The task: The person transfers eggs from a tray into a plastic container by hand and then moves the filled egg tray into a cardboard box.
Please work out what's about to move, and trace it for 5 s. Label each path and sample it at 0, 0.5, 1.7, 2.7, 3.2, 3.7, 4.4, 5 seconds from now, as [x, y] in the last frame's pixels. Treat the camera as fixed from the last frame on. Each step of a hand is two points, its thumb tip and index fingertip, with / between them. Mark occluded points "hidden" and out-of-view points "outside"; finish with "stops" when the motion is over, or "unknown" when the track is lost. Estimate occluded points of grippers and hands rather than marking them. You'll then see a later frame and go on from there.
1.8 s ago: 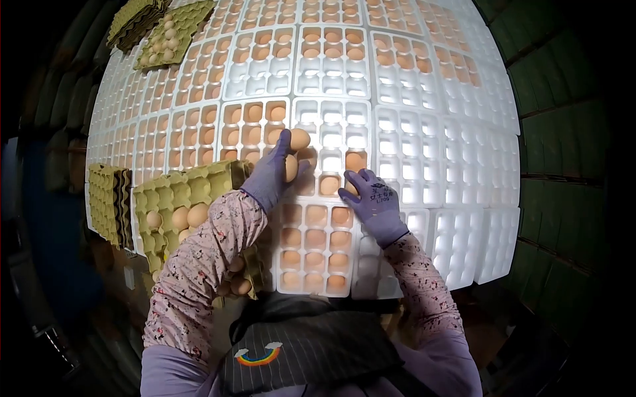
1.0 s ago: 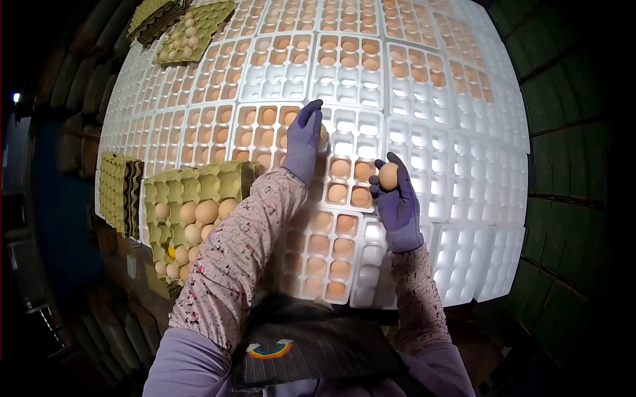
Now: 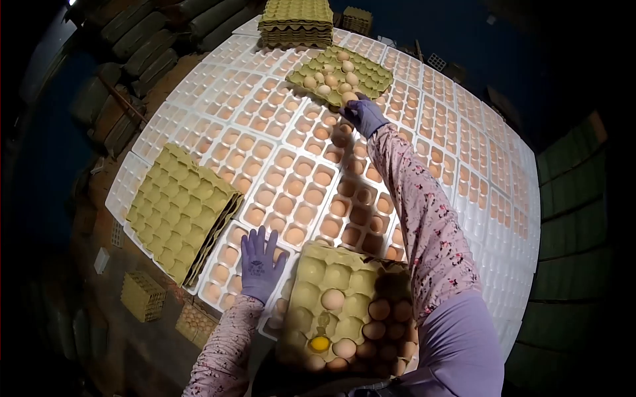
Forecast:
brown egg: [349, 99] [350, 121] hidden hidden hidden hidden hidden hidden
handful of pale eggs: hidden hidden [378, 328] [407, 319] [438, 345] [448, 365] hidden hidden
handful of brown eggs: [394, 312] [394, 312] [421, 315] [451, 353] [479, 376] [466, 366] hidden hidden
handful of pale eggs: hidden hidden hidden hidden hidden hidden [377, 380] [289, 372]
left hand: [284, 254]/[274, 231] [277, 253]/[273, 233] [406, 317]/[415, 302] [402, 336]/[417, 315] [427, 361]/[443, 342] [449, 365]/[456, 353] [425, 380]/[439, 367] [267, 357]/[290, 343]
right hand: [347, 108]/[346, 96] [404, 238]/[400, 219] [423, 321]/[431, 300] [469, 344]/[454, 332] [483, 374]/[480, 366] [455, 374]/[457, 366] [455, 361]/[460, 351] [394, 371]/[393, 357]

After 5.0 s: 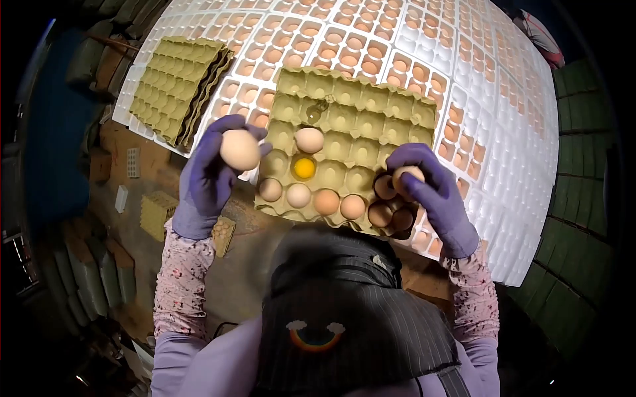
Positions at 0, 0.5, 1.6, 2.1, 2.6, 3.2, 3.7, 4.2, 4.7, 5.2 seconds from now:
handful of pale eggs: [240, 150] [242, 187] [473, 225] [490, 210] hidden hidden hidden hidden hidden hidden
handful of brown eggs: [407, 181] [365, 193] [490, 246] [494, 229] hidden hidden hidden hidden hidden hidden
pair of pale eggs: hidden hidden [388, 202] [388, 202] [388, 202] [386, 203] [384, 215] [468, 218] [504, 171] hidden
pair of brown eggs: hidden hidden [415, 202] [415, 202] [415, 202] [438, 190] [447, 227] [495, 232] [518, 193] [525, 198]
left hand: [218, 132]/[252, 132] [254, 195]/[254, 172] [462, 209]/[456, 209] [479, 222]/[485, 208] [500, 211]/[511, 192] [388, 201]/[401, 176] [398, 225]/[392, 202] [482, 208]/[470, 213] [511, 176]/[512, 159] [455, 200]/[464, 170]
right hand: [390, 190]/[387, 172] [358, 205]/[348, 180] [499, 246]/[487, 229] [489, 236]/[491, 226] [498, 213]/[502, 201] [440, 197]/[436, 178] [457, 218]/[438, 212] [491, 232]/[491, 219] [511, 189]/[516, 178] [484, 196]/[490, 173]

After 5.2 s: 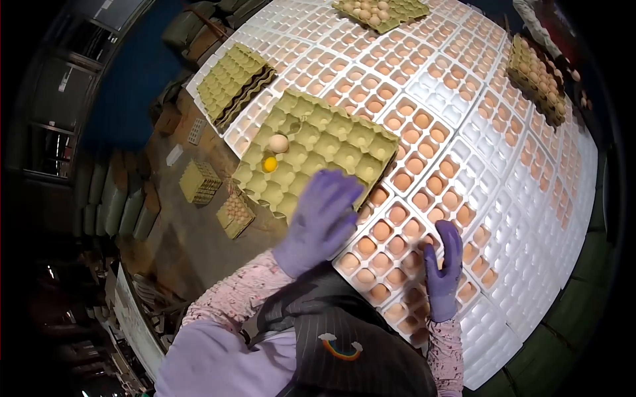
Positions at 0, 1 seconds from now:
pale cracked egg: [278, 144] [345, 67]
left hand: [351, 218]/[358, 186] [258, 159]/[259, 149]
right hand: [429, 250]/[442, 225] [305, 67]/[323, 58]

